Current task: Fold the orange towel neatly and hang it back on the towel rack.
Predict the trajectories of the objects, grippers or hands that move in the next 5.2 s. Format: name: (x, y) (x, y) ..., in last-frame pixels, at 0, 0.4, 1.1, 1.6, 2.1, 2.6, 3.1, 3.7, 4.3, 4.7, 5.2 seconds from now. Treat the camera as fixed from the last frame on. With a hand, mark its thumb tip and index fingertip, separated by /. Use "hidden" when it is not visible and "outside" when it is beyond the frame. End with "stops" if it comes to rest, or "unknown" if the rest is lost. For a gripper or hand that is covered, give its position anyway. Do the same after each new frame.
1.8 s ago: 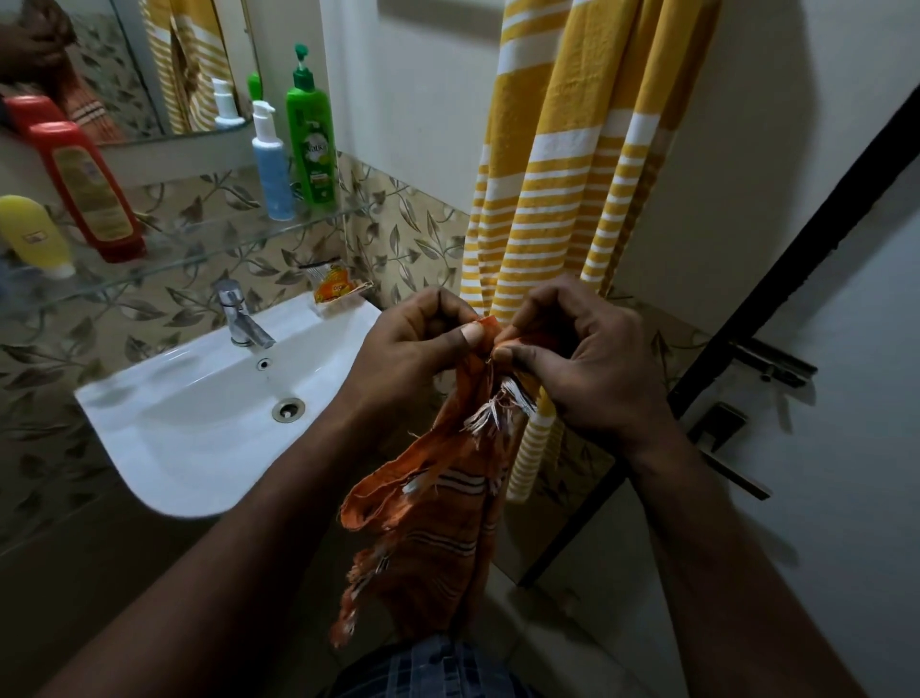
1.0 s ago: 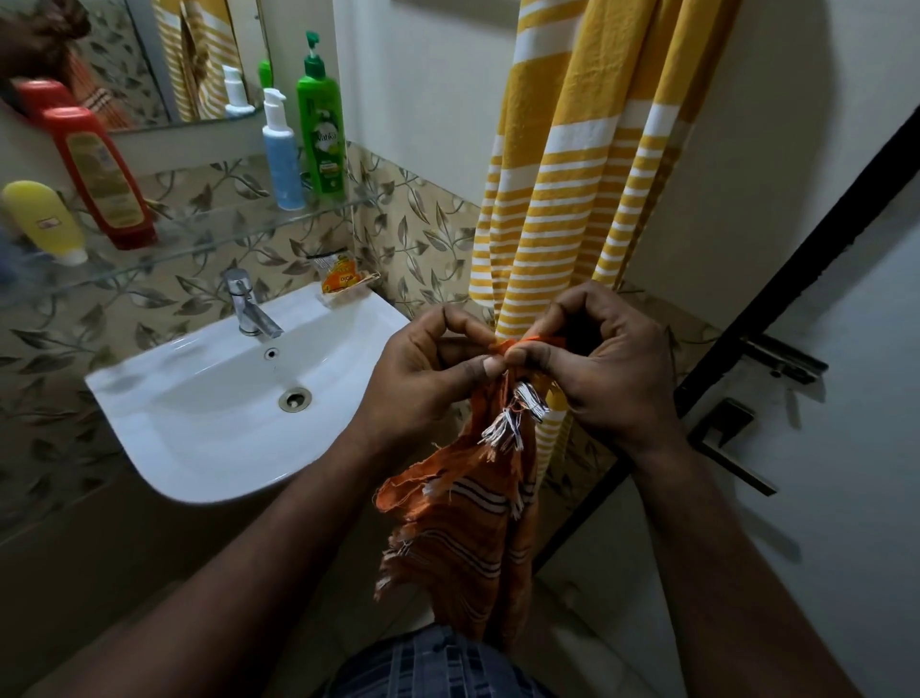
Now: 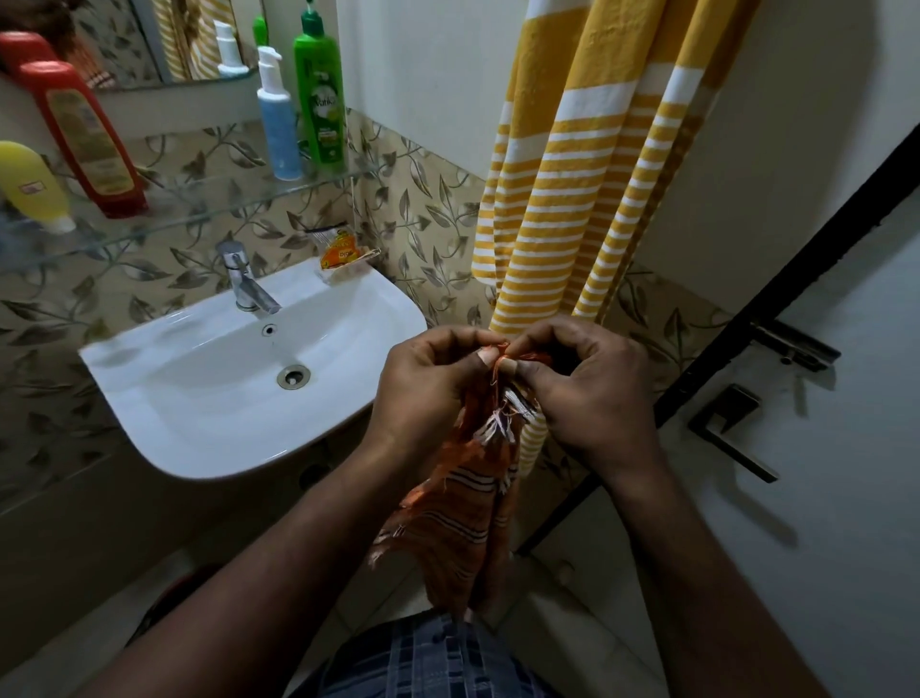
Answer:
orange plaid towel: (460, 496) (467, 497) (448, 502) (456, 505) (443, 500) (445, 498) (461, 508) (483, 471) (509, 439) (513, 450) (525, 454)
left hand: (487, 356)/(498, 345) (487, 355)/(501, 344) (482, 360)/(494, 345) (481, 358)/(496, 350) (485, 376)/(489, 358) (486, 386)/(487, 390) (487, 416)/(490, 410) (388, 445)/(391, 454) (403, 394)/(407, 399) (401, 391)/(408, 380) (429, 430)/(379, 432)
right hand: (502, 362)/(513, 354) (496, 367)/(507, 351) (496, 361)/(524, 358) (496, 358)/(521, 346) (497, 368)/(500, 364) (502, 381)/(503, 372) (515, 387)/(515, 382) (612, 345)/(621, 345) (665, 342)/(675, 341) (681, 338)/(689, 335) (671, 347)/(679, 344)

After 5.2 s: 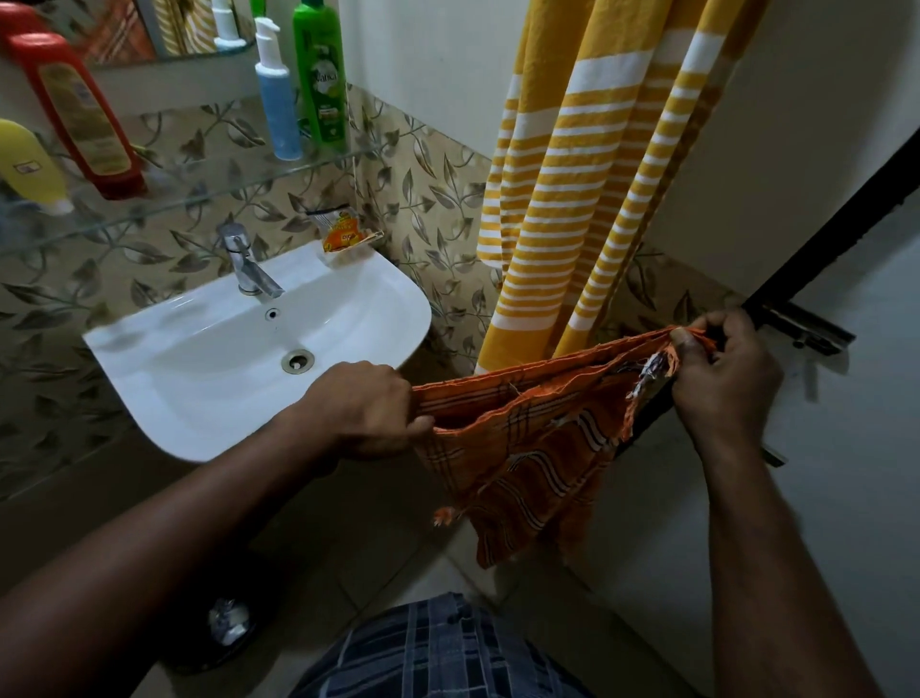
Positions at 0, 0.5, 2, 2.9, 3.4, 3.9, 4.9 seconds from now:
orange plaid towel: (532, 439) (500, 442) (499, 430) (488, 432) (498, 421) (478, 422) (497, 453)
left hand: (434, 415)/(384, 416) (426, 392)/(403, 401) (399, 341)/(363, 360) (395, 330)/(365, 317) (394, 313)/(389, 326) (399, 307)/(397, 292) (407, 362)/(464, 360)
right hand: (682, 331)/(690, 328) (693, 347)/(701, 348) (658, 345)/(666, 346) (659, 334)/(652, 328) (675, 326)/(667, 320) (624, 343)/(619, 339) (618, 386)/(580, 374)

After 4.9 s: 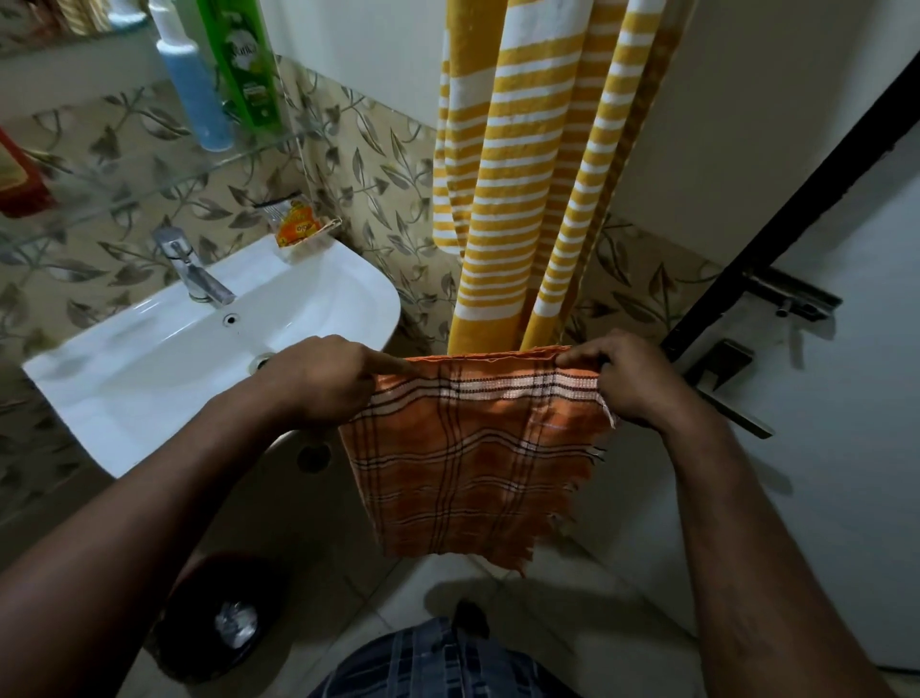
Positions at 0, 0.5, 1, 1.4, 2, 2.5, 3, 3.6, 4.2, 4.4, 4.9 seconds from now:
orange plaid towel: (471, 453) (476, 433) (481, 417) (457, 436) (451, 448) (437, 436) (441, 453) (441, 437) (435, 431) (437, 432) (445, 450)
left hand: (364, 365)/(428, 356) (402, 369)/(406, 363) (426, 346)/(451, 306) (467, 360)/(444, 299) (441, 378)/(432, 357) (430, 375)/(418, 374) (441, 381)/(427, 375) (433, 377)/(428, 370) (419, 376)/(406, 354) (414, 386)/(400, 369) (431, 403)/(412, 387)
right hand: (598, 368)/(557, 358) (571, 363)/(524, 337) (559, 351)/(519, 321) (480, 359)/(460, 327) (465, 372)/(474, 363) (448, 379)/(465, 381) (458, 384)/(462, 380) (453, 382)/(471, 384) (456, 377)/(466, 370) (481, 328)/(493, 332) (475, 361)/(485, 360)

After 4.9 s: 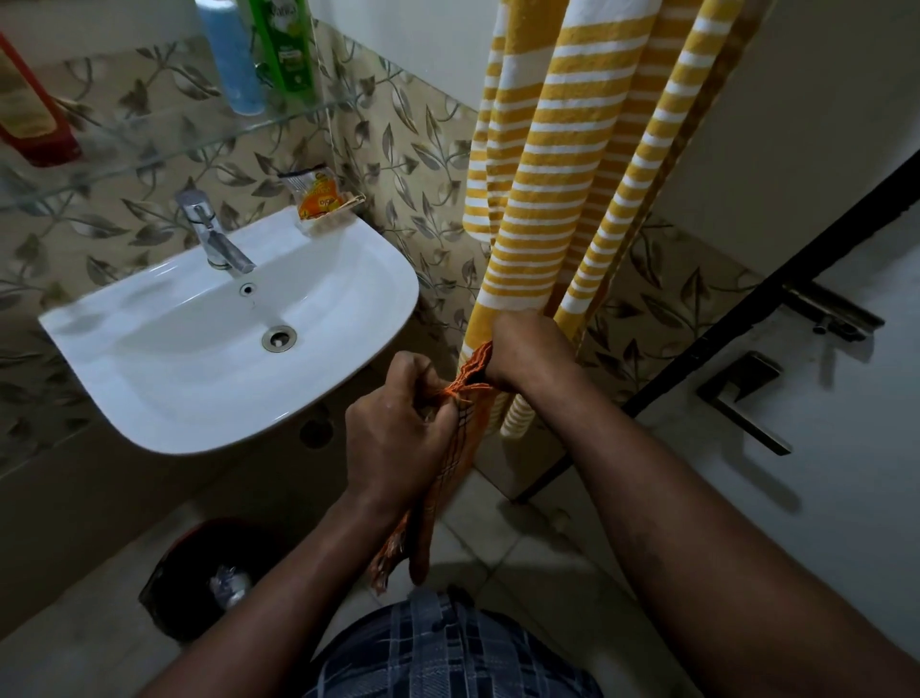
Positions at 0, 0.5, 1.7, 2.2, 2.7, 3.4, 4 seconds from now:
orange plaid towel: (457, 446) (470, 440) (467, 438) (459, 424) (432, 425) (457, 421) (481, 417)
left hand: (448, 398)/(431, 381) (448, 400)/(432, 387) (425, 391)/(414, 375) (408, 355)/(394, 338) (378, 321)/(412, 326) (423, 303)/(423, 286) (433, 270)/(455, 267)
right hand: (492, 359)/(503, 358) (515, 369)/(526, 356) (552, 351)/(548, 365) (558, 359)/(556, 352) (531, 381)/(570, 369) (544, 348)/(577, 330) (582, 286)/(593, 234)

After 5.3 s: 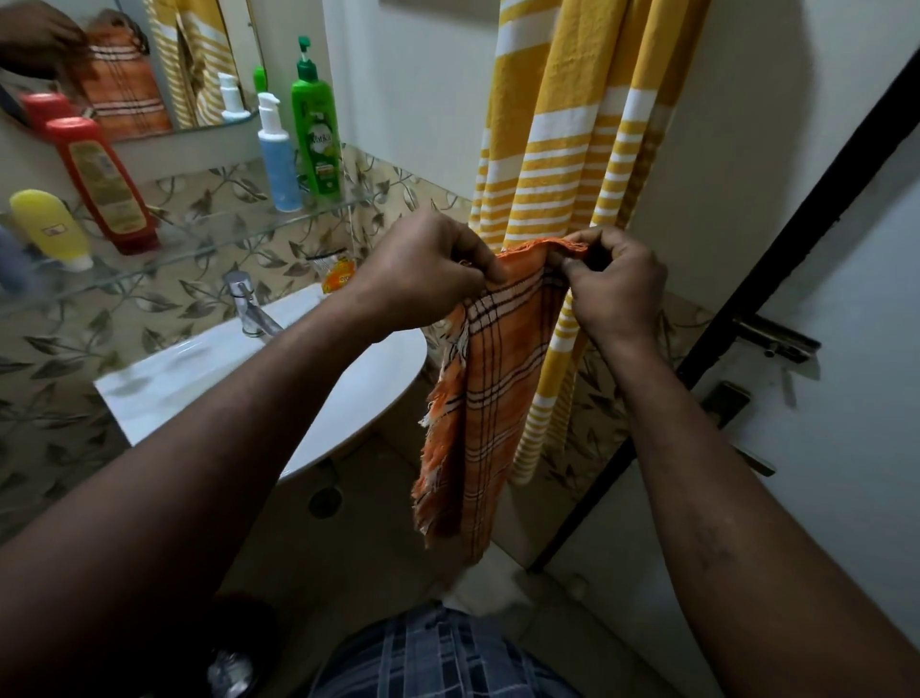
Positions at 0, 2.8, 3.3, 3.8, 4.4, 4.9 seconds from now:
orange plaid towel: (486, 389) hidden (498, 379) (487, 431) (485, 459) (466, 479)

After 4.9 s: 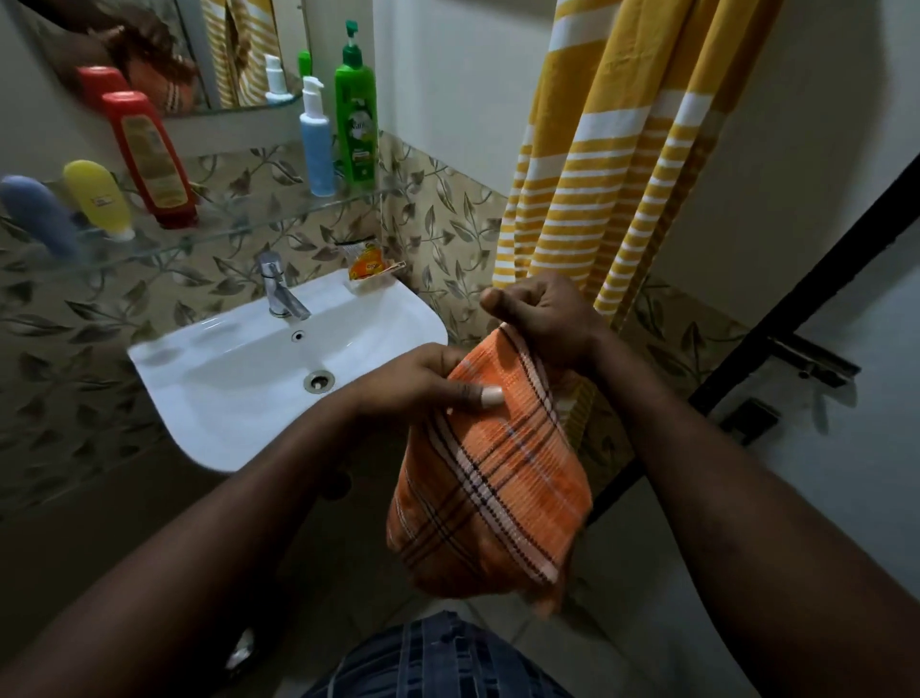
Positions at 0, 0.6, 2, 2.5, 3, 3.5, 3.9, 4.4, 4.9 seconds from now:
orange plaid towel: (489, 475) (488, 469) (470, 436) (479, 424) (489, 402) (484, 422) (481, 403) (480, 392) (484, 385)
left hand: (497, 403)/(501, 401) (477, 389)/(478, 398) (435, 338)/(450, 342) (441, 359)/(446, 334) (457, 358)/(454, 340) (458, 394)/(437, 348) (431, 423)/(428, 405) (444, 441)/(426, 392) (381, 368)/(422, 392)
right hand: (471, 292)/(527, 327) (568, 407)/(532, 423) (499, 390)/(495, 373) (514, 375)/(504, 358) (522, 376)/(509, 360) (521, 378)/(519, 358) (521, 340)/(510, 339) (502, 380)/(496, 350) (508, 355)/(513, 338)

